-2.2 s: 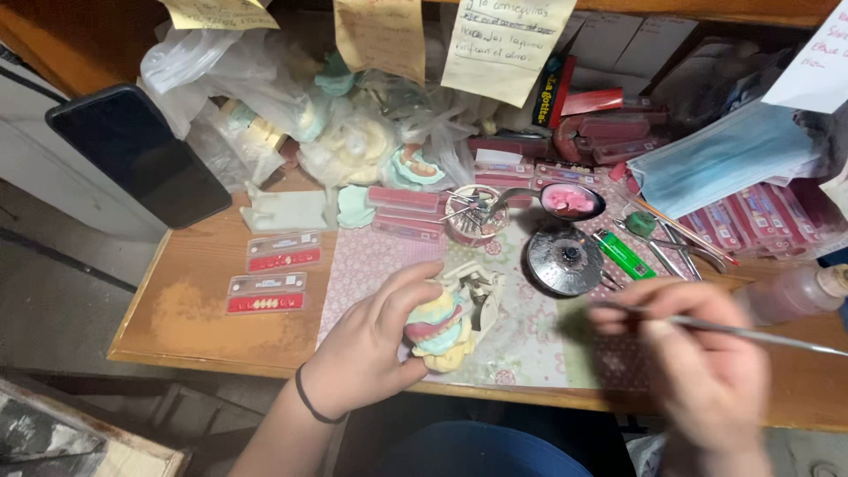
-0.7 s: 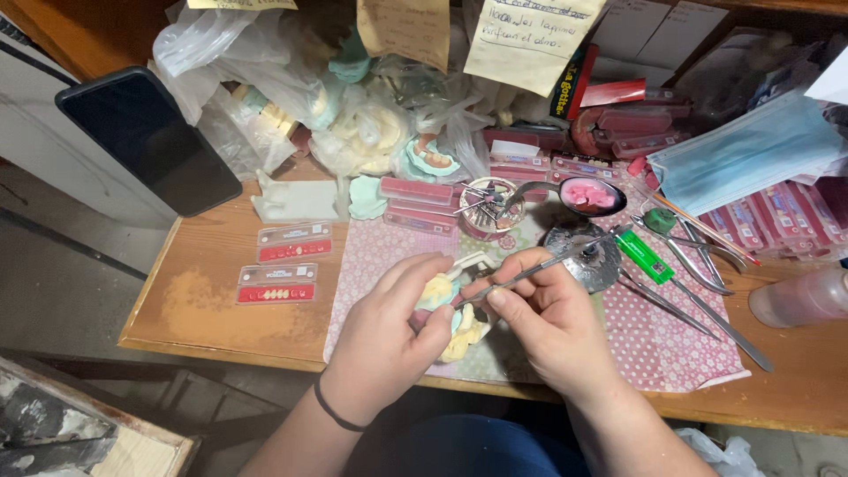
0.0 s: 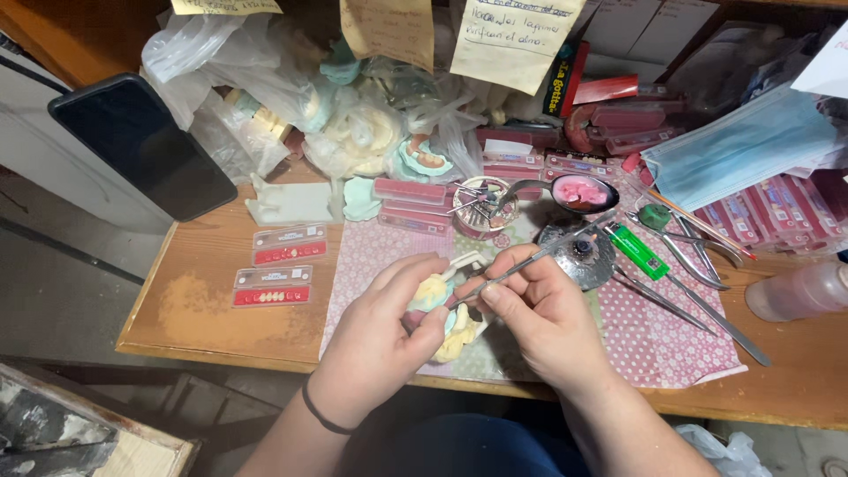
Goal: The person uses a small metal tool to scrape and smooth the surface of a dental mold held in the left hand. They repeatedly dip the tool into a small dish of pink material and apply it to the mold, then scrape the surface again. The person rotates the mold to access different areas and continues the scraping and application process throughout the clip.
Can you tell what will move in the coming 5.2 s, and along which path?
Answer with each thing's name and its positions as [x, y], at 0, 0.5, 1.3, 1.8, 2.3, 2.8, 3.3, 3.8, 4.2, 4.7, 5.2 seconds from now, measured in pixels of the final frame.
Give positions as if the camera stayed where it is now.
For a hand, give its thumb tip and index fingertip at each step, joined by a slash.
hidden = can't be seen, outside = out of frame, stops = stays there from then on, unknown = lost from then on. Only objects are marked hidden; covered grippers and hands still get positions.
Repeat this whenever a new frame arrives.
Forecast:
long flat metal wax knife: [525, 264] [529, 259] [537, 263] [584, 325] [536, 364] [540, 366] [544, 363] [545, 359] [540, 364] [543, 362] [551, 357]
left hand: [440, 314]/[446, 268] [442, 315]/[445, 266] [438, 315]/[443, 260] [432, 356]/[433, 279] [451, 354]/[428, 269] [456, 356]/[431, 273] [459, 353]/[433, 274] [457, 353]/[429, 274] [460, 347]/[432, 269] [460, 344]/[435, 270] [483, 362]/[438, 261]
right hand: [488, 291]/[494, 278] [490, 289]/[496, 279] [504, 286]/[510, 273] [525, 296]/[537, 293] [480, 359]/[514, 342] [485, 357]/[525, 346] [487, 355]/[532, 346] [486, 354]/[535, 337] [488, 353]/[530, 346] [488, 350]/[533, 344] [477, 365]/[545, 339]

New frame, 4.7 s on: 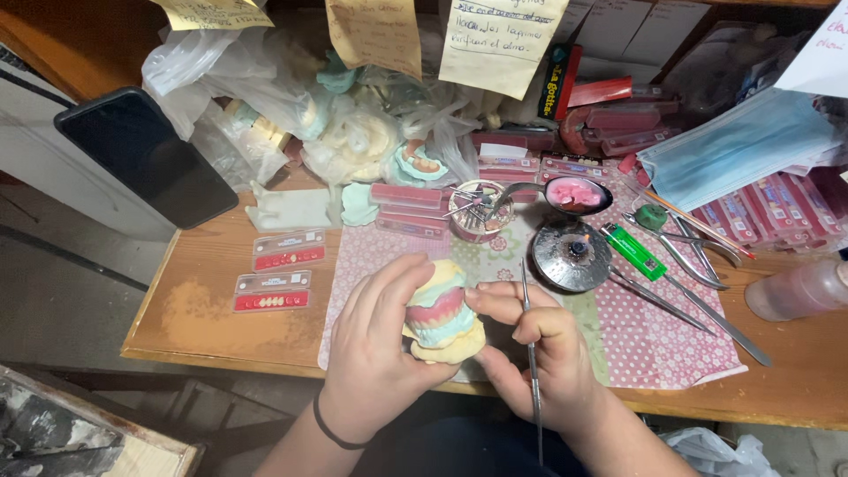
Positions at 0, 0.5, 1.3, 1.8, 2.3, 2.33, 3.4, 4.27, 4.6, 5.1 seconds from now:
dental mold with pink wax on a hinged articulator: [443, 315] [449, 317] [434, 304] [430, 287] [436, 285] [440, 286] [487, 302] stops
long flat metal wax knife: [533, 360] [541, 356] [697, 326] [672, 264] stops
slim double-ended metal wax spatula: [659, 302] [659, 302] [659, 302] [659, 302] [658, 295] [661, 295] [652, 270] [670, 230] [659, 232] [636, 278]
left hand: [455, 346]/[428, 272] [477, 362]/[432, 263] [461, 346]/[415, 253] [452, 340]/[399, 233] [413, 289]/[416, 249] [417, 287]/[424, 248] [453, 278]/[467, 245] [469, 291]/[470, 249] [465, 287]/[467, 251] [460, 283]/[469, 252]
right hand: [482, 351]/[525, 344] [471, 365]/[537, 339] [683, 319]/[653, 262] [690, 284]/[684, 276] [658, 309]/[658, 313] [661, 307]/[654, 308] [654, 267]/[624, 256] [693, 228]/[662, 225] [669, 230]/[647, 227] [655, 282]/[625, 277]

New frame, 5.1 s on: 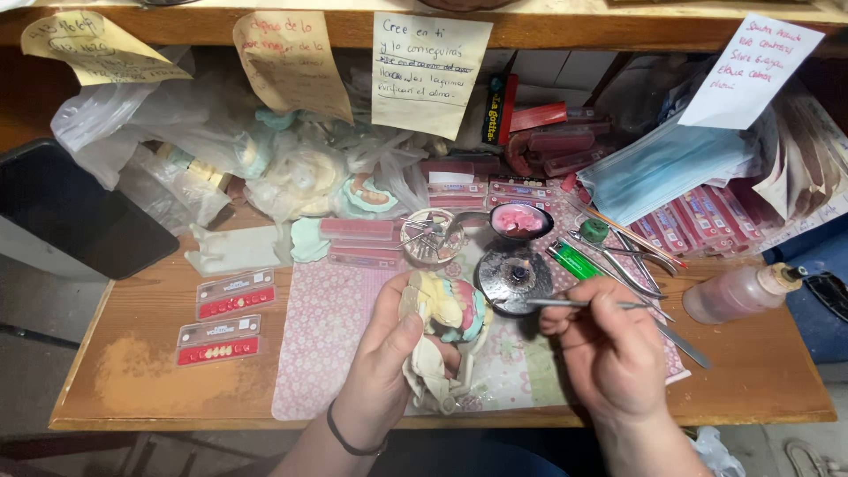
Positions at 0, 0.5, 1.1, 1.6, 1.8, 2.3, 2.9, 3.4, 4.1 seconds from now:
slim double-ended metal wax spatula: [580, 303] [550, 318] [571, 315] [599, 250] [601, 252] [555, 320] [567, 331] [591, 352] [594, 282]
right hand: [601, 300]/[574, 296] [573, 319]/[551, 311] [583, 321]/[562, 307] [613, 244]/[591, 239] [624, 248]/[597, 244] [581, 322]/[554, 313] [583, 338]/[559, 328] [578, 352]/[558, 339] [608, 273]/[588, 274]

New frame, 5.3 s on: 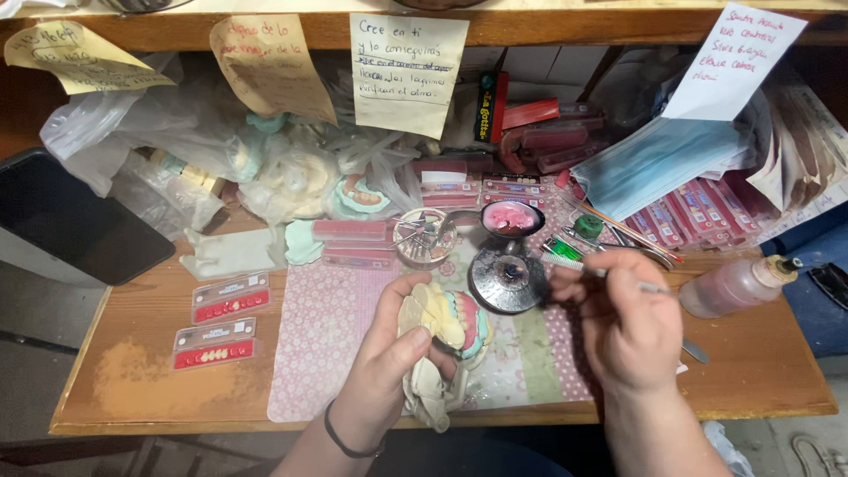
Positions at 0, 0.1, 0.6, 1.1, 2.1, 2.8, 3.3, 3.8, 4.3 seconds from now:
slim double-ended metal wax spatula: [603, 276] [606, 253] [594, 253] [545, 321] [551, 337] [563, 332] [574, 346] [560, 357] [589, 281]
right hand: [620, 268]/[590, 264] [620, 244]/[593, 241] [618, 249]/[589, 242] [571, 318]/[542, 312] [568, 342]/[541, 334] [584, 333]/[554, 328] [573, 346]/[548, 336] [551, 356]/[533, 345] [605, 268]/[583, 273]

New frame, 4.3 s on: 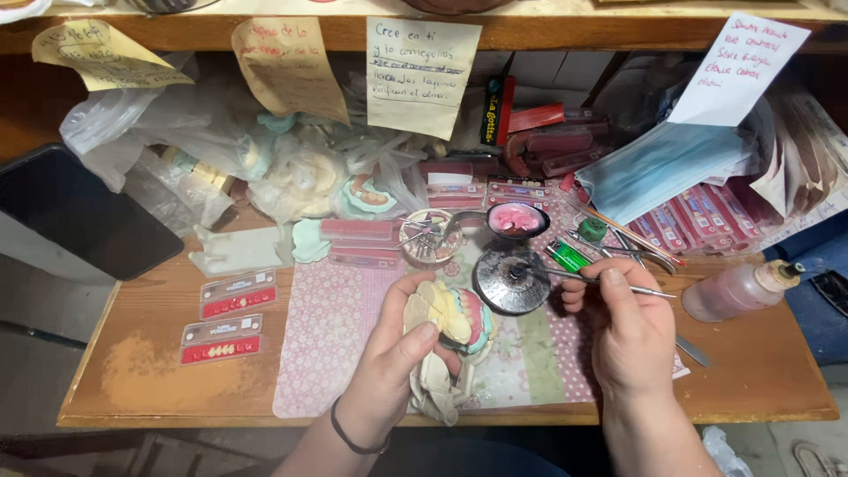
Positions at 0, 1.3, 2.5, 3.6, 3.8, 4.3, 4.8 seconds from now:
slim double-ended metal wax spatula: [595, 282] [559, 315] [592, 279] [560, 314] [561, 314] [562, 312] [619, 260]
right hand: [610, 269]/[589, 274] [584, 316]/[556, 310] [617, 274]/[582, 271] [591, 305]/[557, 305] [591, 305]/[558, 306] [593, 304]/[560, 304] [632, 254]/[605, 247]

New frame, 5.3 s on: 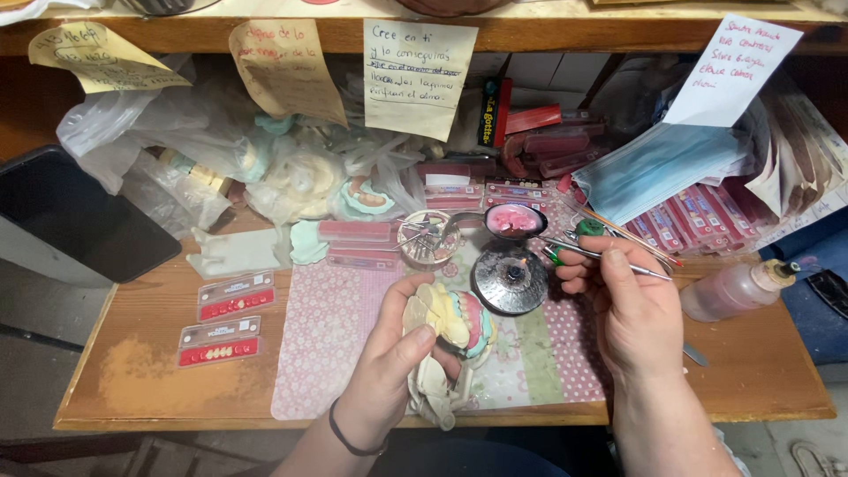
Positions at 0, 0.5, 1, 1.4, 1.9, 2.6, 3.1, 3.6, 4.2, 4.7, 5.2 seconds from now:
slim double-ended metal wax spatula: [598, 257] [592, 284] [557, 333] [559, 340] [560, 337] [569, 325] [566, 323] [618, 267] [614, 266] [586, 310] [547, 350]
left hand: [429, 331]/[432, 281] [432, 333]/[431, 281] [432, 330]/[431, 281] [432, 330]/[430, 281] [429, 327]/[431, 282] [430, 328]/[430, 281] [431, 331]/[432, 282] [431, 331]/[432, 281] [433, 329]/[432, 281] [430, 332]/[431, 280] [432, 366]/[443, 282]
right hand: [607, 250]/[584, 243] [621, 275]/[587, 278] [582, 334]/[554, 328] [583, 343]/[555, 339] [582, 343]/[553, 336] [583, 328]/[551, 313] [578, 321]/[549, 311] [620, 262]/[597, 250] [618, 263]/[599, 253] [597, 321]/[574, 303] [502, 380]/[527, 359]

